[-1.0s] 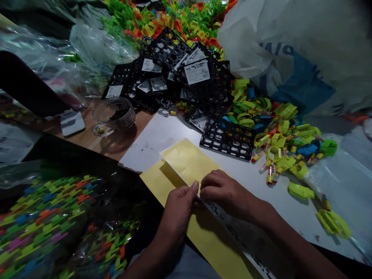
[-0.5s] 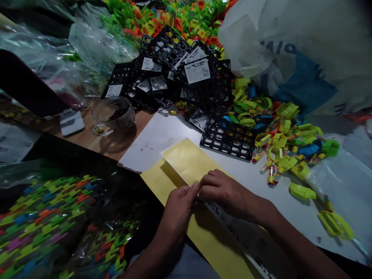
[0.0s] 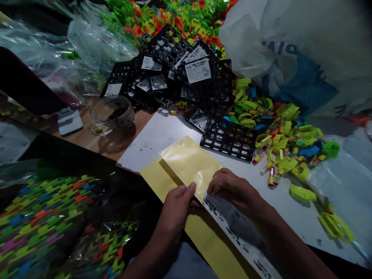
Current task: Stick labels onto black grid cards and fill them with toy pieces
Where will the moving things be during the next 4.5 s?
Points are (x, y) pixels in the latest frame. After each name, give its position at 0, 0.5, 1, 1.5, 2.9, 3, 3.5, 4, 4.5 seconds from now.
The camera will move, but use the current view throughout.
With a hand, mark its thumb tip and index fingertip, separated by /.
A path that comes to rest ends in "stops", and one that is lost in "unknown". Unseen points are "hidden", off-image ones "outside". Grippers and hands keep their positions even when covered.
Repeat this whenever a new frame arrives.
long yellow label backing strip: (216, 194) (214, 190) (212, 186) (225, 189) (225, 189) (225, 189) (215, 174) (225, 172) (221, 166)
empty yellow backing sheet: (198, 225) (198, 225) (198, 225) (198, 225) (198, 225) (198, 225) (188, 196) (195, 202) (195, 207)
black grid card: (228, 139) (228, 139) (228, 139) (228, 139) (214, 16) (199, 52) stops
white printed label: (220, 209) (225, 206) (220, 142) (210, 136) (217, 15) (211, 46) stops
white printed label: (241, 235) (243, 234) (242, 214) hidden (243, 219) (243, 219) (234, 207) (241, 202) (243, 201)
white printed label: (263, 263) hidden hidden hidden (274, 247) (274, 247) (258, 237) (266, 235) (266, 228)
left hand: (198, 181)/(201, 199) (199, 181)/(198, 198) (199, 184)/(188, 206) (220, 161)/(217, 138) (211, 147)/(212, 144) (209, 152)/(210, 146) (220, 199)/(224, 207) (223, 184)/(228, 186) (227, 181)/(236, 185)
right hand: (217, 193)/(213, 194) (221, 188)/(220, 191) (226, 127)/(225, 127) (211, 126)/(210, 124) (243, 56)/(241, 56) (232, 103)/(231, 102) (237, 176)/(237, 182) (236, 187)/(236, 180) (235, 187)/(242, 188)

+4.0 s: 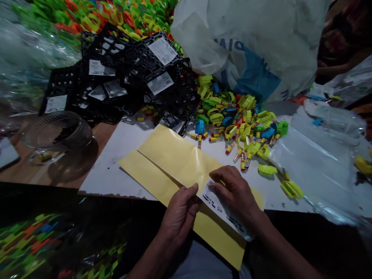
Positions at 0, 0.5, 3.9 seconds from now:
long yellow label backing strip: (198, 174) (193, 169) (186, 158)
white printed label: (214, 200) (216, 197) outside
white printed label: (237, 223) (238, 217) (246, 210)
left hand: (199, 185)/(204, 186) (202, 182)/(212, 182) unknown
right hand: (213, 183)/(212, 177) (212, 184)/(218, 184) outside

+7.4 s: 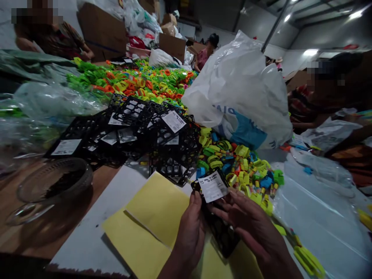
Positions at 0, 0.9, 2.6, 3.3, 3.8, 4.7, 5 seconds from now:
long yellow label backing strip: (186, 221) (186, 221) (186, 221) (186, 221) (186, 221) (197, 217) (188, 211)
black grid card: (218, 213) (218, 218) hidden hidden (178, 108) stops
black grid card: hidden hidden hidden hidden outside (283, 204) (283, 204)
white printed label: (213, 187) (210, 190) hidden hidden hidden (177, 111) (177, 111)
white printed label: outside outside outside outside outside (250, 265) (242, 258)
right hand: (232, 191)/(224, 188) (231, 196)/(227, 189) outside unknown

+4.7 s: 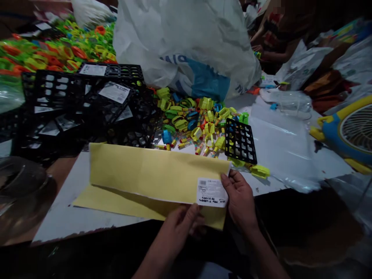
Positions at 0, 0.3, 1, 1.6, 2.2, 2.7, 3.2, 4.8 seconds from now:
long yellow label backing strip: (158, 174) (153, 172) (145, 174) (145, 170) (147, 175) (144, 178) (141, 183) (141, 183)
black grid card: (241, 141) (241, 141) (241, 141) (241, 141) (241, 141) (241, 141) (241, 141) (182, 132)
white printed label: (212, 192) (207, 190) (197, 198) (197, 199) (209, 204) (249, 142) (238, 145) (187, 146)
left hand: (199, 203)/(205, 218) (185, 186)/(191, 181) (184, 182)/(188, 178) (183, 182)/(189, 179) (180, 179)/(182, 174) (194, 190)/(199, 201) (225, 171)/(223, 180) (163, 132)/(157, 144)
right hand: (223, 175)/(222, 171) (218, 182)/(230, 165) (191, 185)/(191, 179) (194, 187)/(197, 190) (218, 192)/(223, 195) (262, 136)/(266, 135) (237, 137)/(237, 134) (207, 155)/(182, 148)

